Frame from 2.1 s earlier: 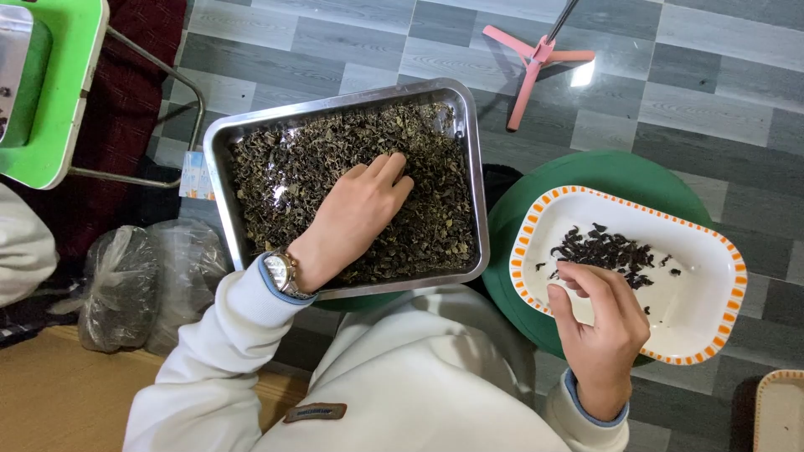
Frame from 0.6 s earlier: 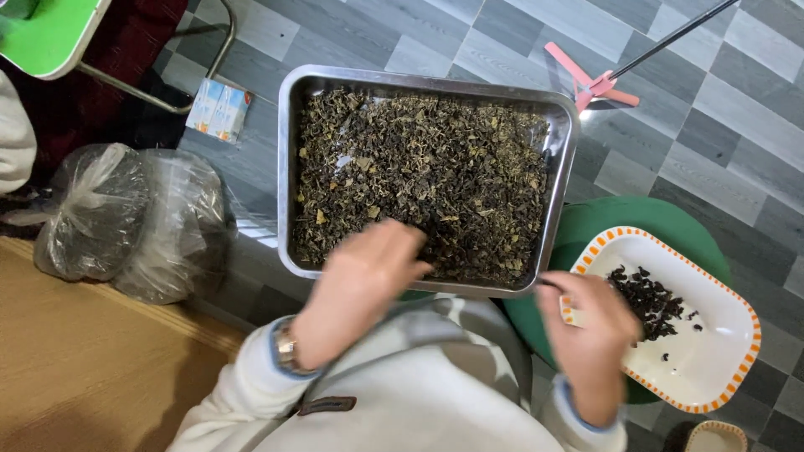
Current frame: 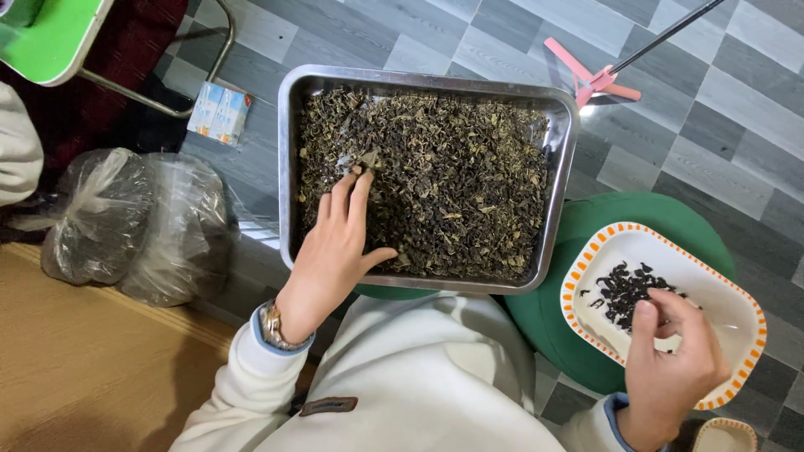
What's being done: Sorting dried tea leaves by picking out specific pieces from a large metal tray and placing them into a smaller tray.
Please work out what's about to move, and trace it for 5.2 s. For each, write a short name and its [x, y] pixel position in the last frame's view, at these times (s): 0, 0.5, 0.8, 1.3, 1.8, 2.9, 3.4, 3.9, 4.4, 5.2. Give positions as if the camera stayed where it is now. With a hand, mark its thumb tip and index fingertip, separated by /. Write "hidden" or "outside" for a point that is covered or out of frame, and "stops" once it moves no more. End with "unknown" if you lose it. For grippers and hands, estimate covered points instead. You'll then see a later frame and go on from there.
handful of dried tea leaves: hidden [399, 200] [428, 192] [446, 192] [444, 184] hidden hidden hidden hidden hidden
dark tea leaf piece: [649, 298] [643, 305] [666, 320] [660, 321] hidden hidden hidden hidden hidden hidden
left hand: [396, 251]/[370, 176] [421, 226]/[390, 151] [442, 221]/[419, 152] [428, 196]/[421, 148] [418, 192]/[430, 158] [441, 197]/[436, 189] [450, 192]/[443, 182] [445, 192]/[444, 186] [456, 213]/[470, 208] [464, 224]/[475, 212]
right hand: [653, 298]/[656, 292] [647, 305]/[648, 299] [674, 322]/[675, 314] [668, 323]/[668, 316] [525, 283]/[541, 272] [483, 221]/[487, 213] [484, 226]/[491, 216] [487, 228]/[493, 218] [469, 211]/[472, 208] [476, 219]/[474, 217]

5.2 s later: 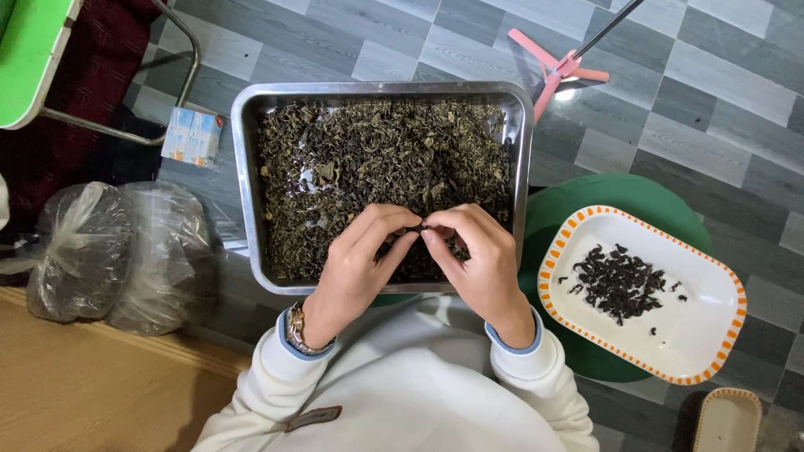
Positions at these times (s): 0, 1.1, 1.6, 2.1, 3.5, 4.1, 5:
dark tea leaf piece: [420, 227] [560, 270] hidden hidden hidden hidden hidden
dark tea leaf piece: hidden hidden hidden hidden [384, 237] [406, 256] [424, 262]
left hand: [416, 232]/[422, 220] [388, 219]/[384, 211] [393, 252]/[365, 225] [391, 249]/[384, 222] [381, 241]/[387, 230] [406, 259]/[416, 253] [416, 270]/[424, 267]
right hand: [427, 225]/[425, 224] [561, 272]/[565, 267] [520, 283]/[535, 272] [415, 245]/[426, 230] [431, 246]/[433, 243] [439, 251]/[443, 244] [432, 261]/[428, 250]

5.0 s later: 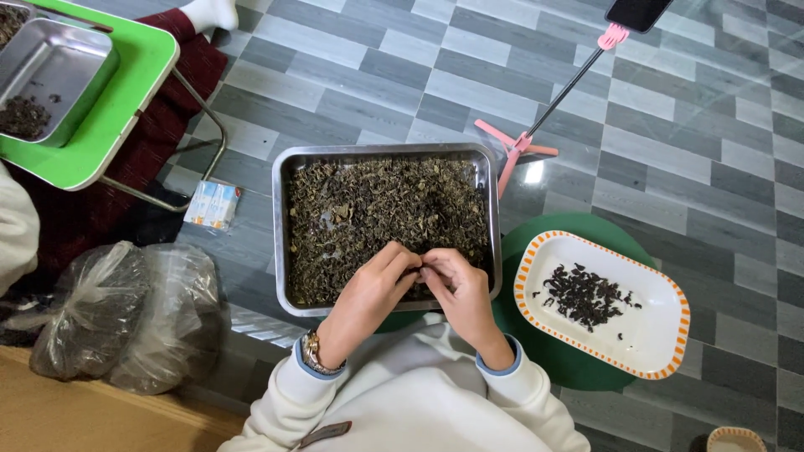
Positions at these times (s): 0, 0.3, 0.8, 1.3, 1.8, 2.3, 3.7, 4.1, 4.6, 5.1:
dark tea leaf piece: [420, 266] [415, 268] [420, 272] [447, 255] hidden hidden hidden hidden hidden hidden
left hand: [414, 271]/[420, 266] [411, 273]/[414, 267] [422, 274]/[407, 253] [413, 263]/[402, 251] [389, 249]/[381, 240] [414, 272]/[406, 267] [407, 277]/[404, 273] [403, 280]/[400, 274] [403, 278]/[398, 275] [409, 263]/[409, 257]
right hand: [426, 269]/[422, 259] [417, 270]/[412, 257] [426, 267]/[413, 262] [460, 249]/[454, 243] [599, 269]/[593, 275] [580, 276]/[580, 278] [431, 277]/[431, 269] [432, 274]/[431, 270] [430, 276]/[429, 274] [433, 254]/[433, 252]

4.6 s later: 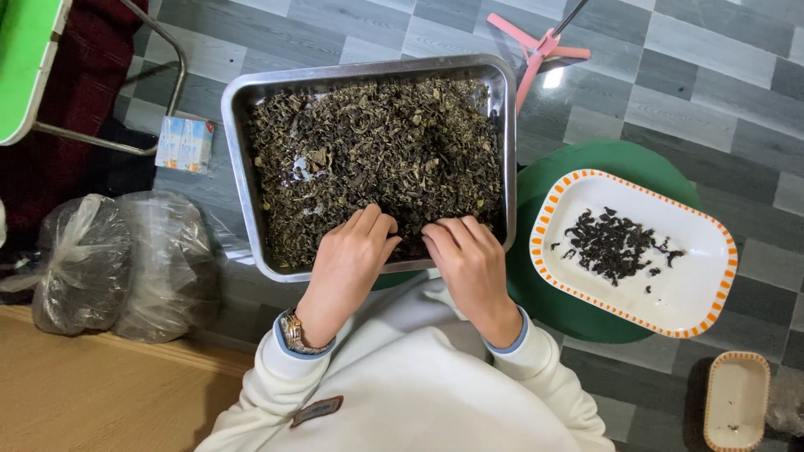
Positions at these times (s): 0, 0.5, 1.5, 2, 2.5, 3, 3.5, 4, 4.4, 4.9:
dark tea leaf piece: hidden [424, 217] [398, 216] [401, 219] hidden hidden hidden hidden hidden hidden
left hand: [395, 235]/[389, 233] [399, 225]/[398, 219] [396, 221]/[399, 205] [396, 220]/[397, 216] [405, 219]/[403, 216] [350, 212]/[336, 205] [375, 218]/[357, 212] [367, 220]/[356, 209] stops
right hand: [426, 232]/[426, 231] [428, 214]/[427, 212] [408, 215]/[404, 208] [410, 219]/[405, 214] [424, 211]/[392, 203] [606, 222]/[586, 245] [645, 235]/[634, 233] [401, 230]/[413, 211] [400, 217]/[403, 211] [411, 216]/[411, 214]

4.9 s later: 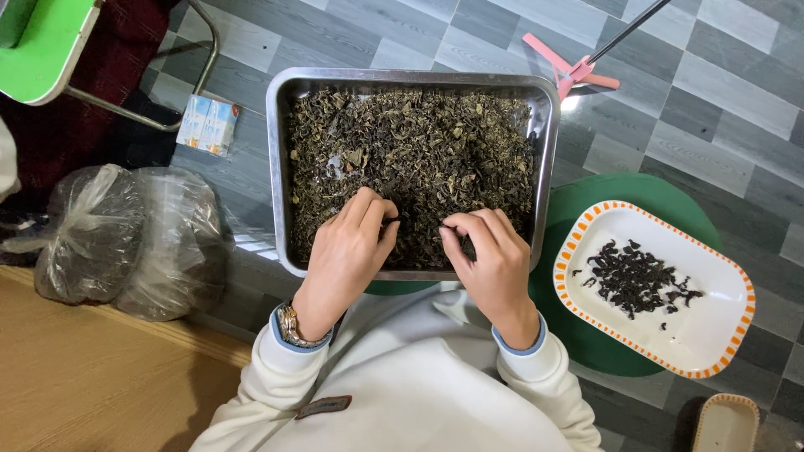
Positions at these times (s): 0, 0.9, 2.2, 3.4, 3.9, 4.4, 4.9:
large metal tray of tea leaves: [411, 173] [411, 173] [411, 173] [411, 173] [411, 173] [411, 173] [385, 192]
small white tray with orange-striped rim: [653, 289] [653, 289] [653, 289] [653, 289] [653, 289] [653, 289] [637, 297]
left hand: [394, 222]/[391, 217] [407, 211]/[402, 209] [417, 209]/[411, 212] [411, 218]/[415, 210] [409, 213]/[416, 204] [314, 173]/[312, 163] [280, 164]/[274, 164]
right hand: [445, 225]/[446, 223] [501, 251]/[497, 249] [521, 291]/[524, 281] [454, 239]/[455, 225] [452, 232]/[455, 231] [766, 334]/[778, 320] [704, 329]/[706, 307]

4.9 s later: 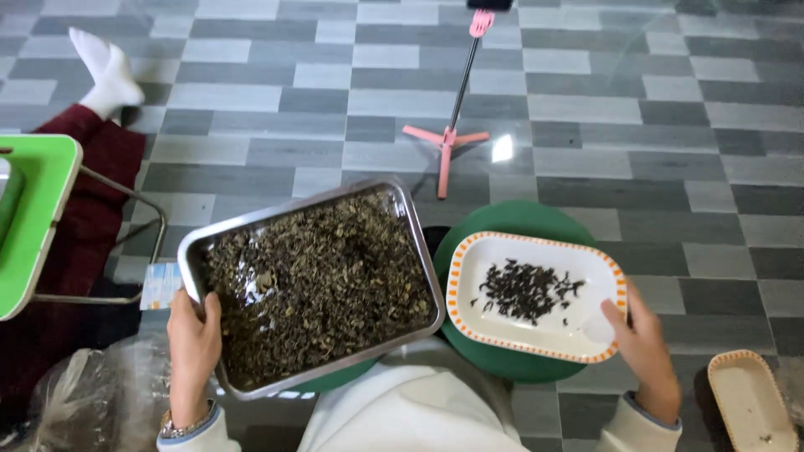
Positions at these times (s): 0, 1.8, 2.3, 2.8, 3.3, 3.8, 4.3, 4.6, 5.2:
large metal tray of tea leaves: [314, 286] [343, 274] [346, 265] [340, 254] [333, 254] [318, 258] stops
small white tray with orange-striped rim: [536, 296] [576, 299] [579, 288] [584, 277] [573, 280] [529, 283] stops
left hand: [212, 296]/[209, 298] [230, 289]/[229, 296] [230, 285]/[231, 278] [227, 282]/[218, 269] [218, 278]/[212, 269] [235, 282]/[189, 263] [353, 288]/[343, 255] [348, 298]/[334, 266] [341, 269]/[328, 260]
right hand: [605, 302]/[605, 283] [647, 318]/[650, 298] unknown

